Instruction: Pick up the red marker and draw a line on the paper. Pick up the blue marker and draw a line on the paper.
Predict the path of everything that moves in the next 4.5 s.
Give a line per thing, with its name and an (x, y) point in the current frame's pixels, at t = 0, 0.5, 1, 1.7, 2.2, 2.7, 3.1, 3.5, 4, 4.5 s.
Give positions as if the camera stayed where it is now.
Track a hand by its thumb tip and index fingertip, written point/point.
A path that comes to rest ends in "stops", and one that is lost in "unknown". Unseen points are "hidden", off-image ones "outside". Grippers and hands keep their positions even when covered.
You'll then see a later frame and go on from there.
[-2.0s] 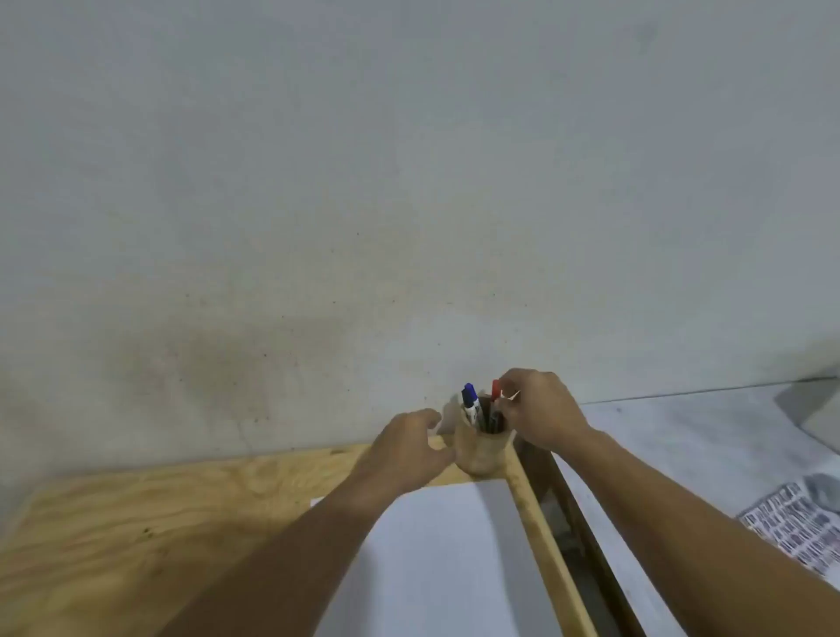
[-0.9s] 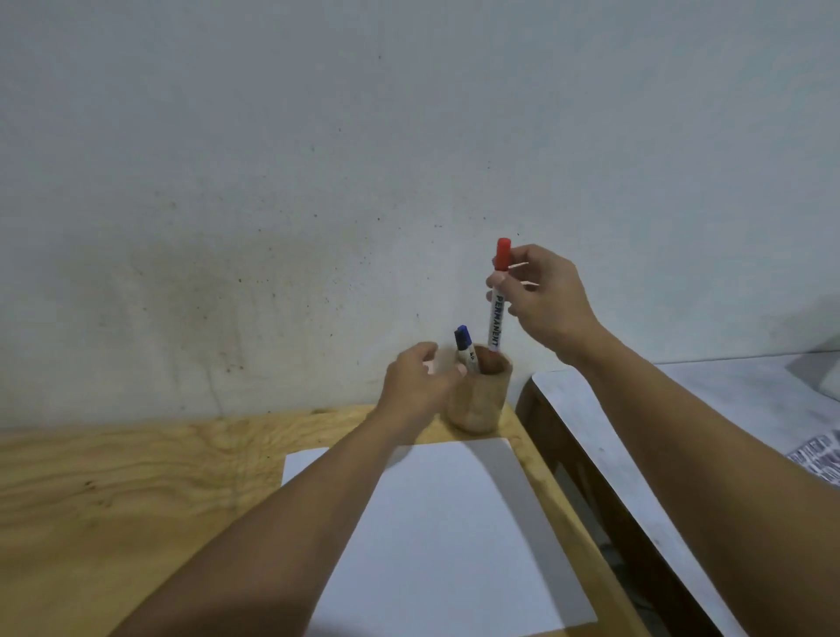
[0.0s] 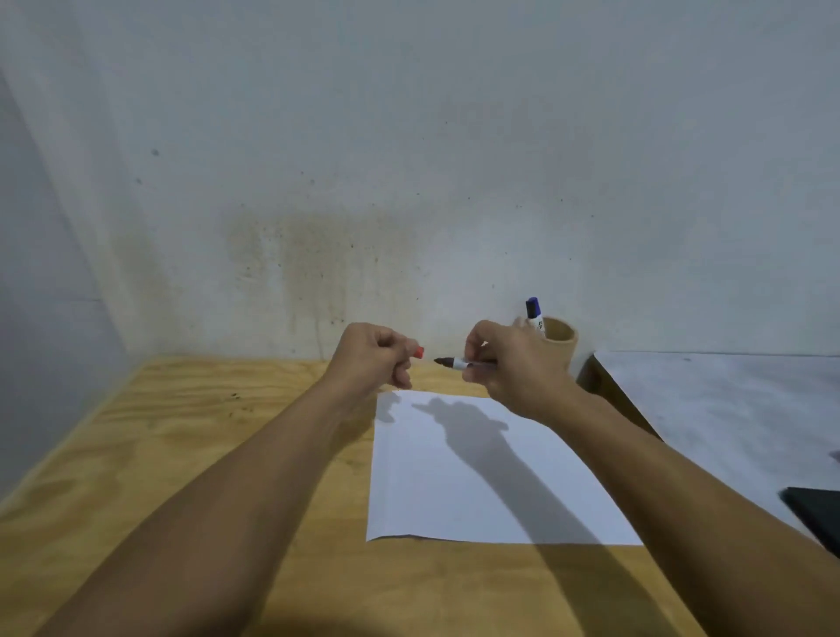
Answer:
red marker: (463, 364) (457, 325) (428, 349) (421, 369) (420, 371) (423, 370) (430, 360) (437, 348) (466, 341) (600, 289)
red marker cap: (417, 352) (342, 377) (355, 388) (353, 384) (353, 384) (353, 385) (354, 383) (373, 366) (415, 356) (572, 338)
left hand: (409, 346)/(411, 358) (353, 387)/(350, 380) (367, 396)/(350, 369) (393, 427)/(384, 402) (391, 428)/(382, 404) (391, 430)/(381, 407) (369, 385)/(362, 372) (368, 370)/(366, 365) (407, 359)/(407, 358) (510, 343)/(499, 337)
right hand: (466, 363)/(476, 358) (434, 357)/(425, 343) (397, 366)/(400, 369) (389, 385)/(394, 385) (387, 385)/(392, 386) (390, 383)/(394, 385) (396, 370)/(404, 358) (410, 353)/(414, 351) (434, 341)/(435, 348) (574, 308)/(569, 323)

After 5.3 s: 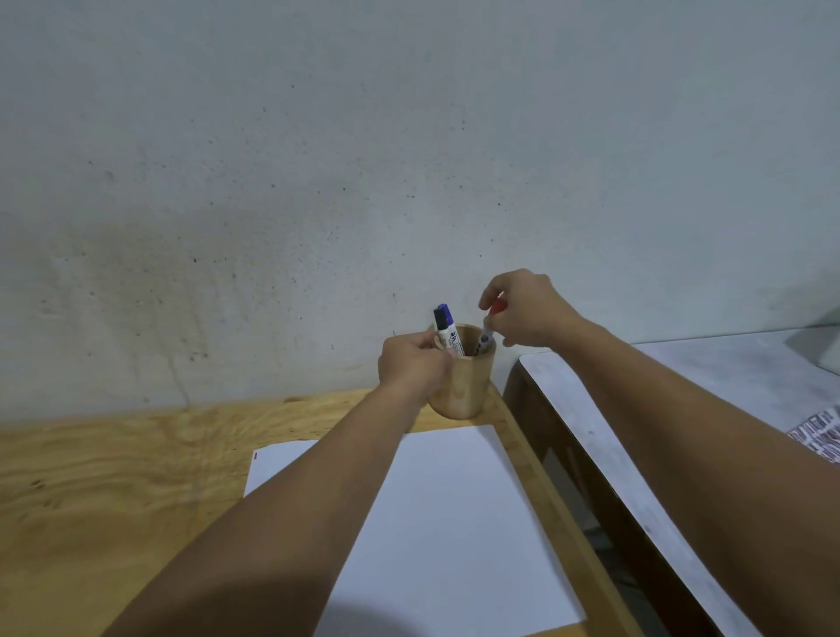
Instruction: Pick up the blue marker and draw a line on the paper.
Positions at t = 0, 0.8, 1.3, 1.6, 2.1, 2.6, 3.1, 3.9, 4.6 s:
red marker: (487, 334) (462, 335) stops
blue marker: (453, 335) (453, 320) (435, 273) (363, 348) (325, 421) (309, 389) (303, 409) (303, 417) (312, 413)
red marker cap: (497, 307) (458, 313) stops
blue marker cap: (446, 314) (450, 296) (410, 262) (348, 345) (184, 433) (177, 463) stops
left hand: (450, 354)/(446, 333) (455, 351)/(438, 336) (391, 290)/(384, 275) (332, 348)/(341, 338) (180, 449)/(193, 451) (190, 456)/(171, 427) (257, 527)/(253, 486) stops
right hand: (493, 321)/(480, 311) (446, 316)/(448, 306) (429, 267)/(427, 268) (362, 342)/(370, 352) (315, 393)/(294, 399) (278, 403)/(268, 390) (268, 438)/(282, 437) (276, 443)/(279, 443) (281, 436)/(285, 436)

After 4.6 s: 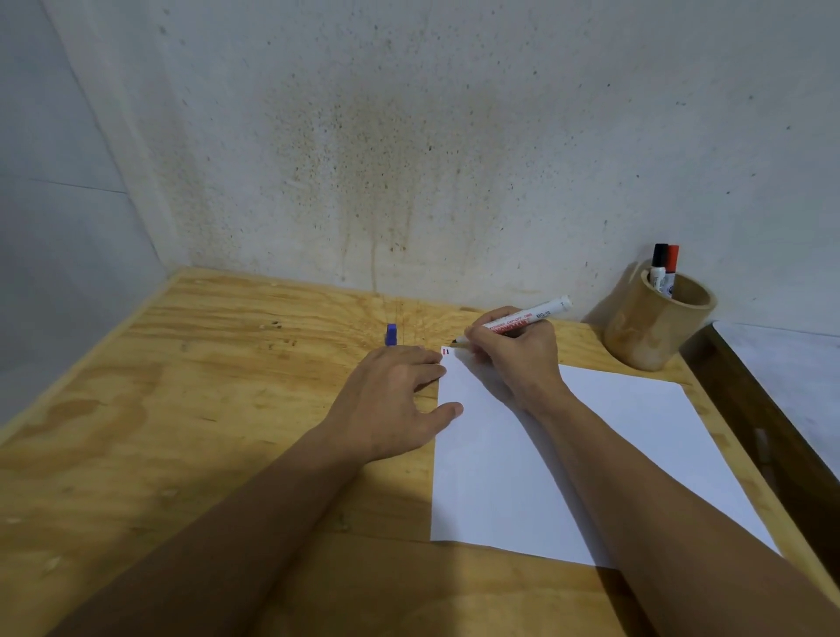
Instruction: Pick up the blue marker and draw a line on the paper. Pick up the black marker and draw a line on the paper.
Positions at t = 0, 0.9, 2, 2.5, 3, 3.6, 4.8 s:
blue marker: (517, 320) (542, 285) (746, 259) (700, 283) stops
black marker: (656, 277) (656, 277) (656, 277) (656, 277) (658, 274) (801, 202) (573, 279)
blue marker cap: (391, 335) (459, 304) hidden (715, 261) stops
black marker cap: (660, 255) (660, 255) (660, 255) (660, 255) (668, 249) (791, 118) hidden
left hand: (462, 406)/(446, 368) (449, 313)/(454, 303) (643, 324)/(654, 297) (622, 331)/(662, 295) (624, 338)/(660, 282) (653, 296)/(654, 240) (390, 334)/(404, 336)
right hand: (474, 335)/(476, 337) (509, 288)/(511, 289) (782, 242)/(799, 268) (686, 272)/(696, 262) (647, 257)/(650, 243) (794, 116)/(762, 112) (543, 289)/(522, 271)

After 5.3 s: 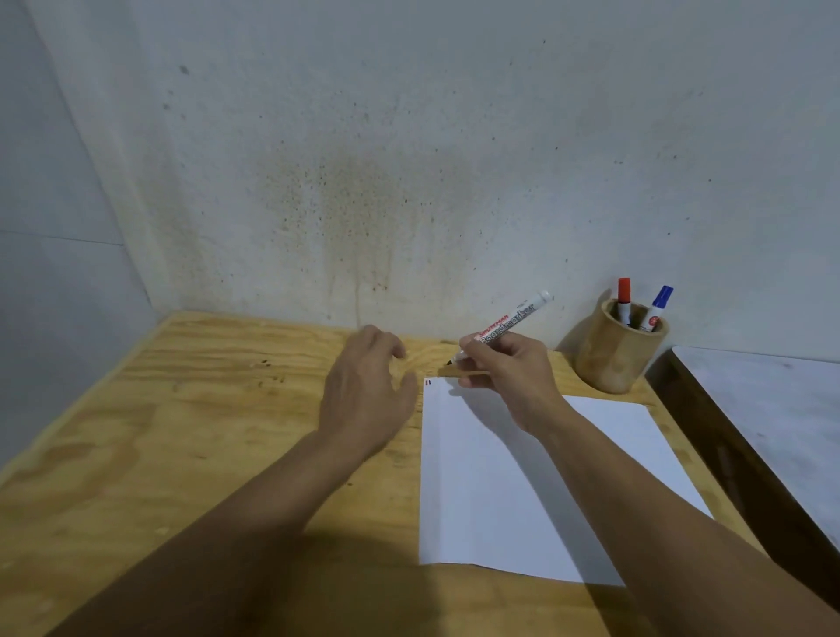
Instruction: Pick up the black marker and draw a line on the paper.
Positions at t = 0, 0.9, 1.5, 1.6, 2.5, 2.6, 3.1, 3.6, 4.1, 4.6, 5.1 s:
black marker: (503, 326) (488, 359) (487, 361) (494, 358) (522, 309) (529, 307) (594, 295) (658, 309) (686, 301) (651, 309) (648, 313)
black marker cap: hidden (382, 361) (382, 361) (382, 361) (441, 335) (455, 335) (519, 327) (586, 329) (632, 308) (668, 291) (659, 294)
left hand: (413, 371)/(403, 353) (450, 429)/(435, 396) (452, 429)/(436, 395) (451, 431)/(436, 396) (434, 349)/(438, 336) (446, 346)/(452, 333) (508, 334)/(513, 325) (583, 334)/(576, 330) (601, 350)/(611, 328) (588, 364)/(620, 325) (594, 366)/(625, 313)
right hand: (463, 341)/(462, 348) (452, 377)/(452, 379) (455, 381)/(455, 381) (456, 373)/(457, 376) (487, 312)/(485, 320) (495, 308)/(493, 318) (554, 300)/(553, 308) (607, 309)/(597, 324) (707, 281)/(718, 285) (639, 297)/(656, 284) (656, 298)/(668, 277)

